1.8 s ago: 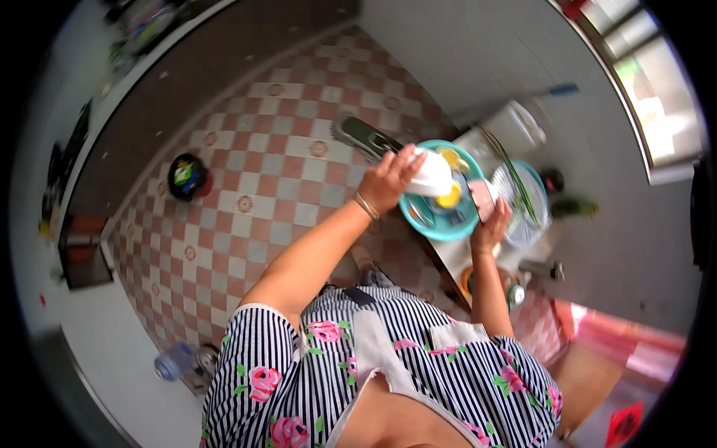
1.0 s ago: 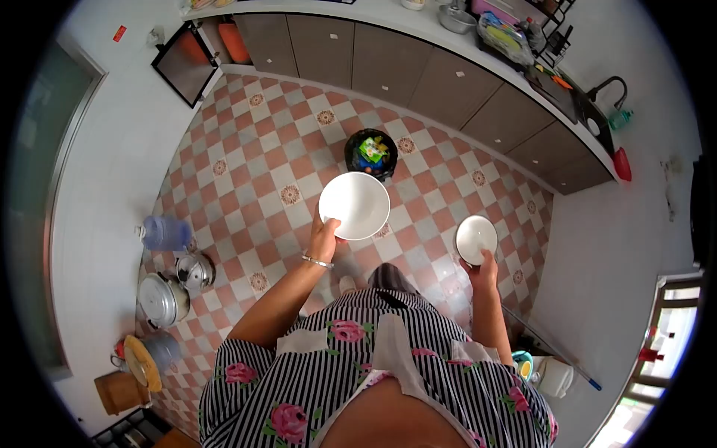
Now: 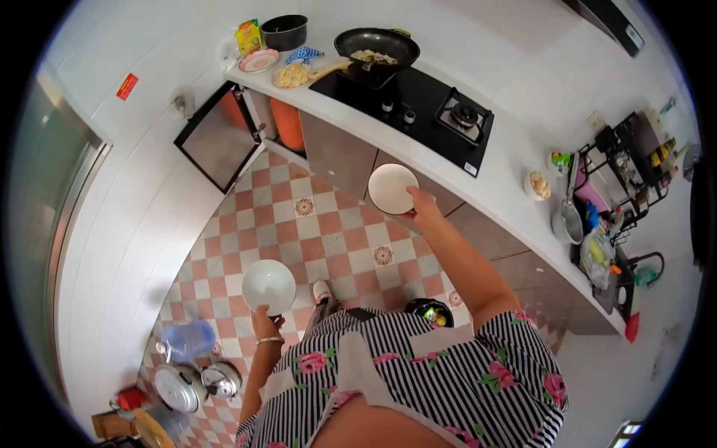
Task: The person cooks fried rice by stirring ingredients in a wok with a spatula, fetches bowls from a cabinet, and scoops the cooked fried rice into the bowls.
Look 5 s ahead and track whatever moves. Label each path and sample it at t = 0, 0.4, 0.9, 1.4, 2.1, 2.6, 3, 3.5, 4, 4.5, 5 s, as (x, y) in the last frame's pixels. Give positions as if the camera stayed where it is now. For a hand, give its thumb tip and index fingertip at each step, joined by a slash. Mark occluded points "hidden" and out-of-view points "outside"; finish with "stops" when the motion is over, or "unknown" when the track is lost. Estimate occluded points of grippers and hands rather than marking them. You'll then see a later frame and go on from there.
plain white bowl: (269, 288) (263, 156) (266, 103) (285, 58) (315, 62) (314, 50) (347, 23) (366, 18) (315, 24) (296, 29) (341, 20)
pink and cream bowl with dark rim: (393, 188) (361, 100) (359, 90) (354, 84) stops
metal spatula: (371, 65) (371, 65) (371, 65) (384, 55) (399, 50) (377, 44) (390, 27) (387, 28) (425, 51) (378, 48) (380, 23)
left hand: (264, 306)/(266, 301) (254, 171)/(257, 173) (259, 111)/(261, 116) (274, 63)/(278, 68) (301, 63)/(309, 68) (299, 48)/(307, 55) (335, 11)/(337, 26) (348, 7)/(358, 20) (297, 16)/(308, 27) (279, 22)/(292, 32) (324, 10)/(332, 23)
right hand: (408, 187)/(405, 189) (376, 108)/(376, 110) (371, 96)/(375, 103) (380, 64)/(388, 56) (410, 43)/(408, 47) (385, 42)/(380, 46) (395, 29)/(392, 33) (396, 39)/(400, 28) (436, 49)/(439, 50) (387, 42)/(386, 47) (386, 21)/(384, 27)

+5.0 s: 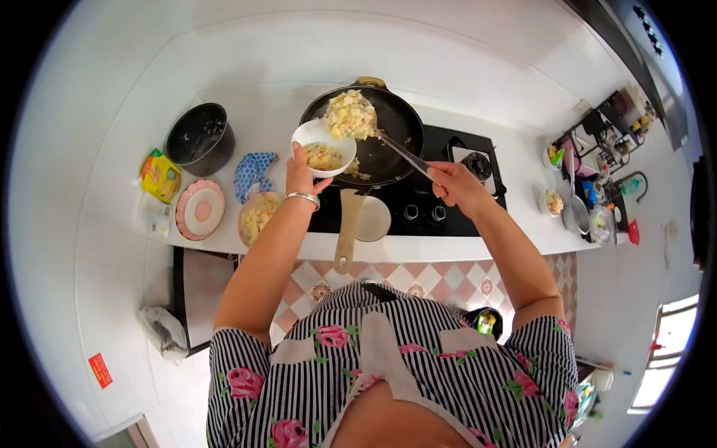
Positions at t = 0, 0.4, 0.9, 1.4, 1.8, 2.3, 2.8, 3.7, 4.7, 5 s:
plain white bowl: (324, 148) (362, 149) (429, 178) (475, 216) (477, 216) (477, 223) stops
pink and cream bowl with dark rim: (371, 218) (371, 218) (371, 218) (371, 218) (371, 218) (371, 218) (371, 218) (371, 231) (338, 164) (375, 137)
metal spatula: (393, 144) (410, 169) (480, 198) (528, 230) (515, 204) (416, 136) (378, 163) (365, 150) (411, 141) (423, 155)
left hand: (294, 143)/(307, 150) (328, 139)/(343, 146) (412, 165)/(414, 169) (468, 206)/(461, 212) (478, 213)/(458, 223) (345, 247)/(328, 230) (353, 233)/(360, 229) (353, 233)/(353, 232) (322, 156)/(317, 170) (353, 128)/(354, 146)
right hand: (430, 169)/(420, 169) (445, 213)/(448, 193) (500, 242)/(493, 233) (539, 263)/(529, 259) (534, 239)/(525, 236) (435, 138)/(449, 148) (413, 176)/(410, 163) (394, 151)/(393, 159) (441, 178)/(432, 170) (461, 200)/(461, 179)

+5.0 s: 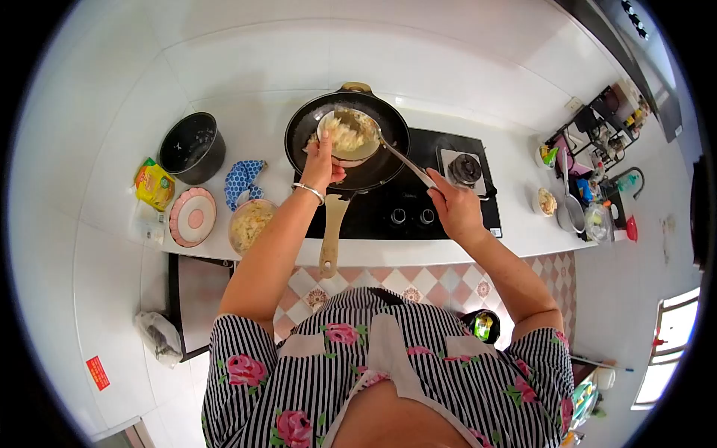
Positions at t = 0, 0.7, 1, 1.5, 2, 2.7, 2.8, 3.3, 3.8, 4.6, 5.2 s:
pink and cream bowl with dark rim: (348, 137) (261, 179) (247, 201) (253, 204) (387, 230) (362, 223) (360, 220) stops
metal spatula: (393, 151) (396, 132) (353, 123) (403, 140) (380, 137) (390, 161) (388, 155) (356, 147) (385, 150) (380, 172) (333, 140)
black wok with cream handle: (347, 141) (347, 141) (347, 141) (347, 141) (347, 141) (347, 141) (347, 141) (347, 141) (349, 140) (346, 136) (329, 106)
left hand: (327, 129)/(331, 147) (240, 188)/(252, 194) (226, 212)/(242, 215) (231, 210)/(249, 210) (369, 225)/(368, 236) (348, 223)/(347, 228) (346, 221)/(346, 224) (338, 238)/(336, 235) (341, 229)/(347, 236) (328, 241)/(321, 237) (315, 245)/(309, 240)
right hand: (432, 193)/(432, 172) (421, 130)/(430, 136) (383, 126)/(380, 123) (434, 132)/(439, 136) (416, 150)/(411, 140) (434, 184)/(419, 167) (432, 179)/(421, 163) (379, 161)/(370, 150) (420, 162)/(416, 150) (418, 172)/(416, 180) (366, 153)/(359, 164)

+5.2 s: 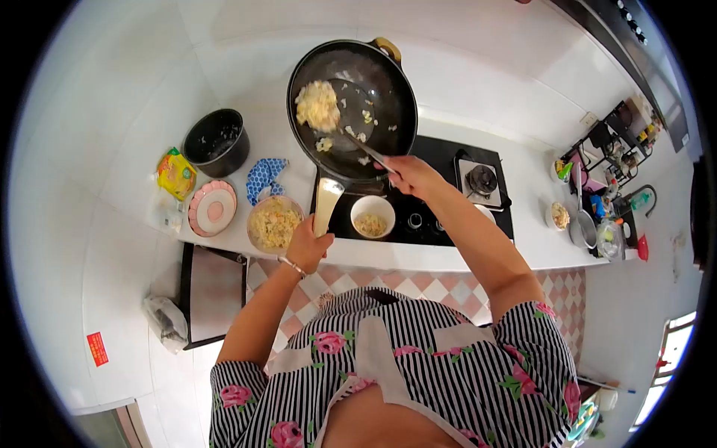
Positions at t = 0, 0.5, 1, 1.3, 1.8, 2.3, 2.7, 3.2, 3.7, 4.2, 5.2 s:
metal spatula: (355, 141) (371, 138) (413, 197) (412, 224) (406, 226) (413, 222) (401, 146) (397, 141) (358, 174) (349, 150) (365, 162)
black wok with cream handle: (352, 111) (351, 123) (336, 126) (329, 126) (330, 124) (332, 125) (337, 125) (335, 130) (328, 130) (333, 130) (366, 137)
left hand: (332, 238)/(326, 233) (334, 245)/(328, 241) (328, 237)/(322, 234) (324, 234)/(318, 231) (322, 235)/(316, 231) (322, 234)/(317, 231) (322, 239)/(317, 236) (312, 247)/(307, 242) (297, 245)/(294, 237) (304, 245)/(302, 239) (344, 264)/(338, 254)
right hand: (385, 155)/(378, 165) (397, 158)/(390, 165) (447, 230)/(441, 237) (440, 255)/(435, 256) (436, 259)/(440, 250) (446, 255)/(449, 246) (444, 176)/(447, 168) (427, 134)/(437, 139) (399, 179)/(398, 187) (387, 165)/(390, 159) (403, 181)/(394, 189)

